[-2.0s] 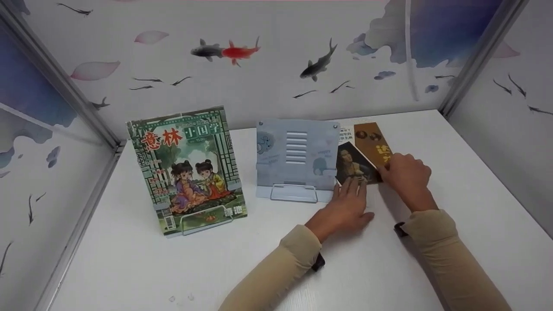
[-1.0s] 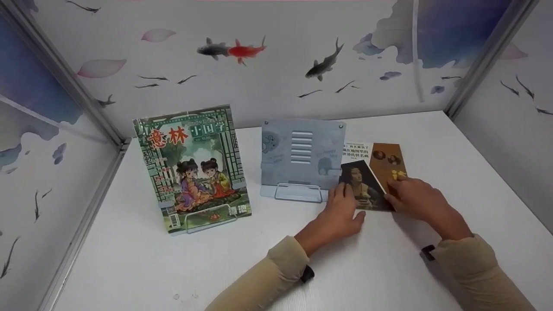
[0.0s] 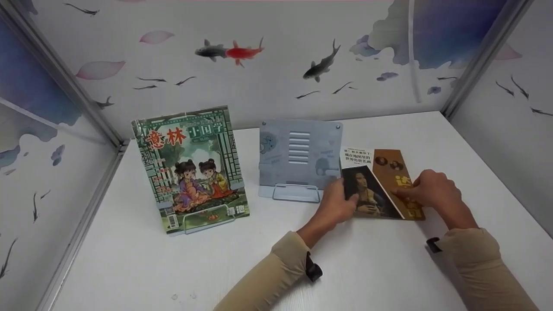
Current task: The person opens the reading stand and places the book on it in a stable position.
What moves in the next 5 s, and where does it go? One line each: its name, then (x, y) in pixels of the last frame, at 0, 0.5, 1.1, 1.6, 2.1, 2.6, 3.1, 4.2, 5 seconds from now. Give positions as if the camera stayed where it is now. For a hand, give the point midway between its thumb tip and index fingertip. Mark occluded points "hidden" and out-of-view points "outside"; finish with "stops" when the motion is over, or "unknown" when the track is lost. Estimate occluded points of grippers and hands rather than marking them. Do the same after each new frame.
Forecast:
brown and white Da Vinci book: (379, 183) (381, 181) (383, 176) (383, 171) (379, 159) (361, 145) (342, 136) (306, 121) (305, 126)
left hand: (358, 187) (353, 193) (355, 192) (355, 188) (349, 176) (325, 163) (304, 154) (269, 141) (268, 143)
right hand: (407, 194) (411, 190) (413, 185) (415, 177) (412, 165) (399, 155) (379, 148) (347, 134) (346, 137)

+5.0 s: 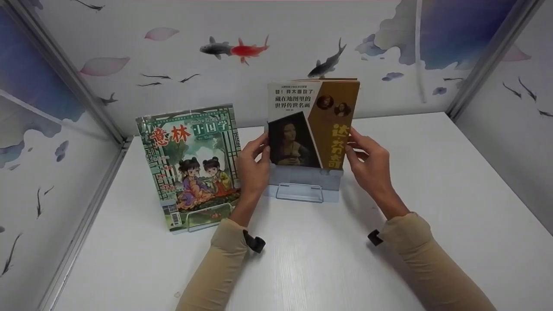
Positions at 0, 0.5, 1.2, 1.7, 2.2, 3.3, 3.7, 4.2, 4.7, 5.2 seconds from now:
brown and white Da Vinci book: (310, 125) (309, 130) (307, 140) (305, 149) (304, 153) (323, 145) (338, 141) stops
light blue reading stand: (302, 179) (302, 179) (302, 179) (302, 179) (301, 194) (316, 185) (330, 179) stops
left hand: (273, 141) (273, 147) (275, 152) (276, 160) (277, 163) (292, 159) (307, 156) (309, 156) (269, 159) (184, 162)
right hand: (351, 137) (349, 143) (346, 151) (345, 158) (344, 162) (359, 158) (373, 155) (378, 148) (337, 153) (279, 175)

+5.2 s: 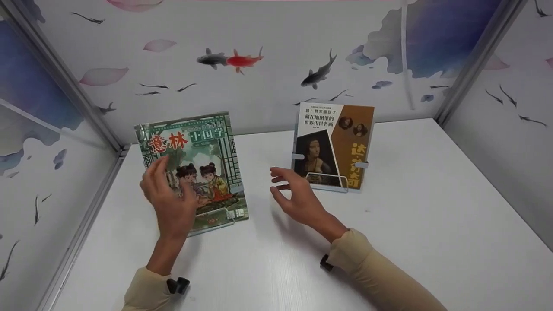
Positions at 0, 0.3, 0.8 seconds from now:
green illustrated magazine: (193, 175) (193, 174) (204, 170)
left hand: (181, 168) (163, 175) (171, 175)
right hand: (273, 180) (257, 183) (253, 184)

